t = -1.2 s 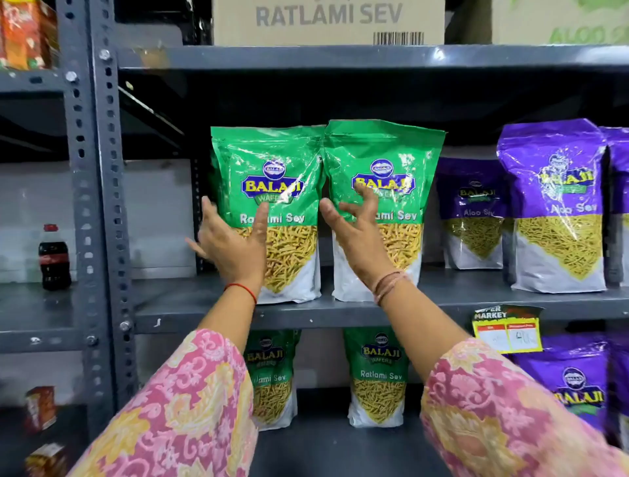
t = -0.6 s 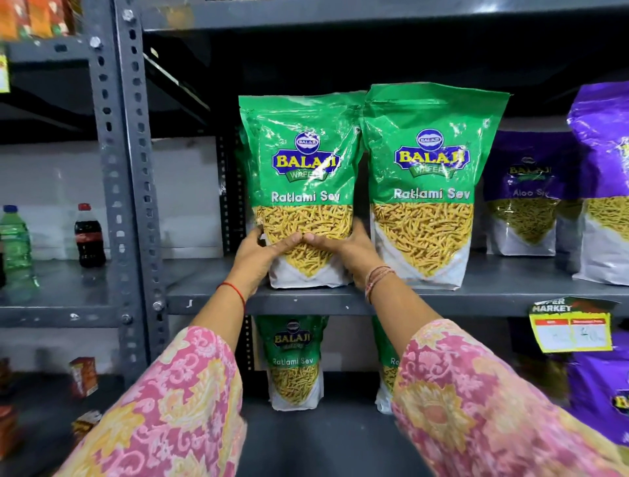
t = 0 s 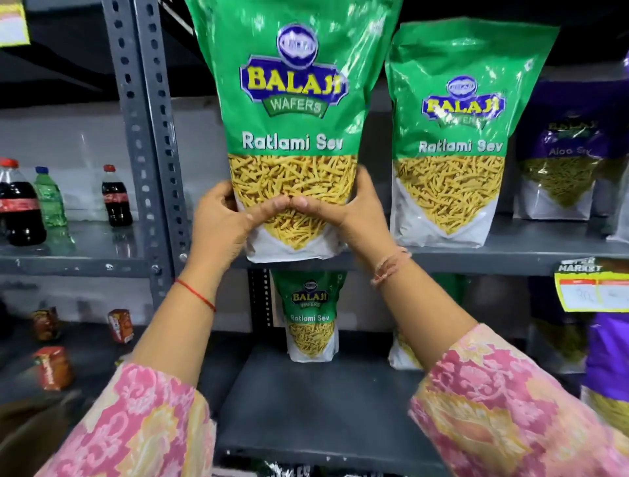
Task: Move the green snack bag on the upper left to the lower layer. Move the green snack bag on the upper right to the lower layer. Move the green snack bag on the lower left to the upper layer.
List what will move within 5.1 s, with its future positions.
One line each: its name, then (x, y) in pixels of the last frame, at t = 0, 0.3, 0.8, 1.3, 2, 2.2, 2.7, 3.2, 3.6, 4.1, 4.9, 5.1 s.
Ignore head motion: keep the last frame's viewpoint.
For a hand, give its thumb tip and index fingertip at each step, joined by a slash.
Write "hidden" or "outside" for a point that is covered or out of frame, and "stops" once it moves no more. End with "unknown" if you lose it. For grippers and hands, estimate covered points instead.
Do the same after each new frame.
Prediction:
green Balaji Ratlami Sev bag: (293, 123) (347, 248) (341, 334) (331, 338) stops
green Balaji Ratlami Sev bag: (457, 138) (457, 138) (457, 138) (457, 138) (453, 137) (455, 133) (525, 267) (427, 341) (428, 345) (425, 353) stops
green Balaji Ratlami Sev bag: hidden hidden (332, 163) (332, 163) (332, 163) (332, 163) (332, 163) (332, 163) (332, 163) (332, 163) (299, 133) (287, 136)
left hand: (286, 196)/(266, 181) (354, 386)/(317, 344) (345, 387)/(327, 369) (322, 374)/(301, 367) (454, 201)/(402, 184) (448, 205)/(416, 186) (511, 423)/(440, 322) (429, 403)/(398, 361) (432, 406)/(392, 367) (329, 233)/(305, 223) (281, 199)/(280, 195) (265, 209)/(266, 202)
right hand: (293, 207)/(328, 170) (347, 380)/(382, 298) (344, 392)/(361, 353) (338, 384)/(373, 344) (448, 194)/(470, 185) (452, 194)/(465, 189) (504, 401)/(540, 336) (430, 400)/(453, 376) (427, 393)/(465, 370) (364, 253)/(397, 211) (303, 191)/(329, 194) (291, 202)/(327, 213)

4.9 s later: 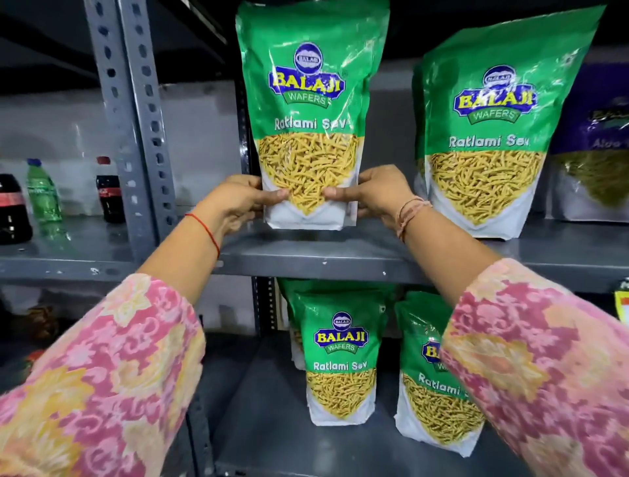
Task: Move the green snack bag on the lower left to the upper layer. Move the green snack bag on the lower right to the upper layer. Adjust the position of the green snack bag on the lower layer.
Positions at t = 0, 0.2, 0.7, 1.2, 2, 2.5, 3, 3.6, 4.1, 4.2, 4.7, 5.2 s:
green Balaji Ratlami Sev bag: (340, 354) (340, 354) (340, 354) (340, 354) (340, 354) (340, 354) (338, 339) (301, 363) (295, 366) stops
green Balaji Ratlami Sev bag: (435, 374) (435, 374) (435, 374) (435, 374) (435, 374) (435, 374) (435, 374) (435, 374) (435, 374) (435, 374) (449, 361) (490, 389)
green Balaji Ratlami Sev bag: (309, 118) (294, 121) (290, 130) (290, 130) (290, 130) (290, 130) (290, 130) (290, 130) (290, 130) (290, 130) (290, 130) hidden
green Balaji Ratlami Sev bag: (493, 133) (493, 133) (493, 133) (489, 134) (535, 122) (509, 220) (509, 220) (509, 220) (509, 220) (509, 220) (509, 220) hidden
left hand: (287, 196)/(285, 190) (269, 207)/(269, 199) (259, 203)/(236, 182) (477, 215)/(441, 201) (524, 238)/(470, 209) (348, 365)/(319, 356) (328, 400)/(318, 378) (281, 434)/(280, 402) (275, 448)/(253, 429) (304, 466)/(287, 458) (429, 442)/(405, 398) outside/(438, 440)
right hand: (312, 188)/(341, 190) (299, 201)/(340, 212) (312, 204)/(368, 165) (485, 207)/(507, 197) (550, 225)/(553, 214) (388, 395)/(405, 368) (349, 416)/(358, 388) (307, 448)/(326, 414) (324, 472)/(362, 425) (368, 474)/(409, 440) (454, 443)/(469, 416) outside/(507, 453)

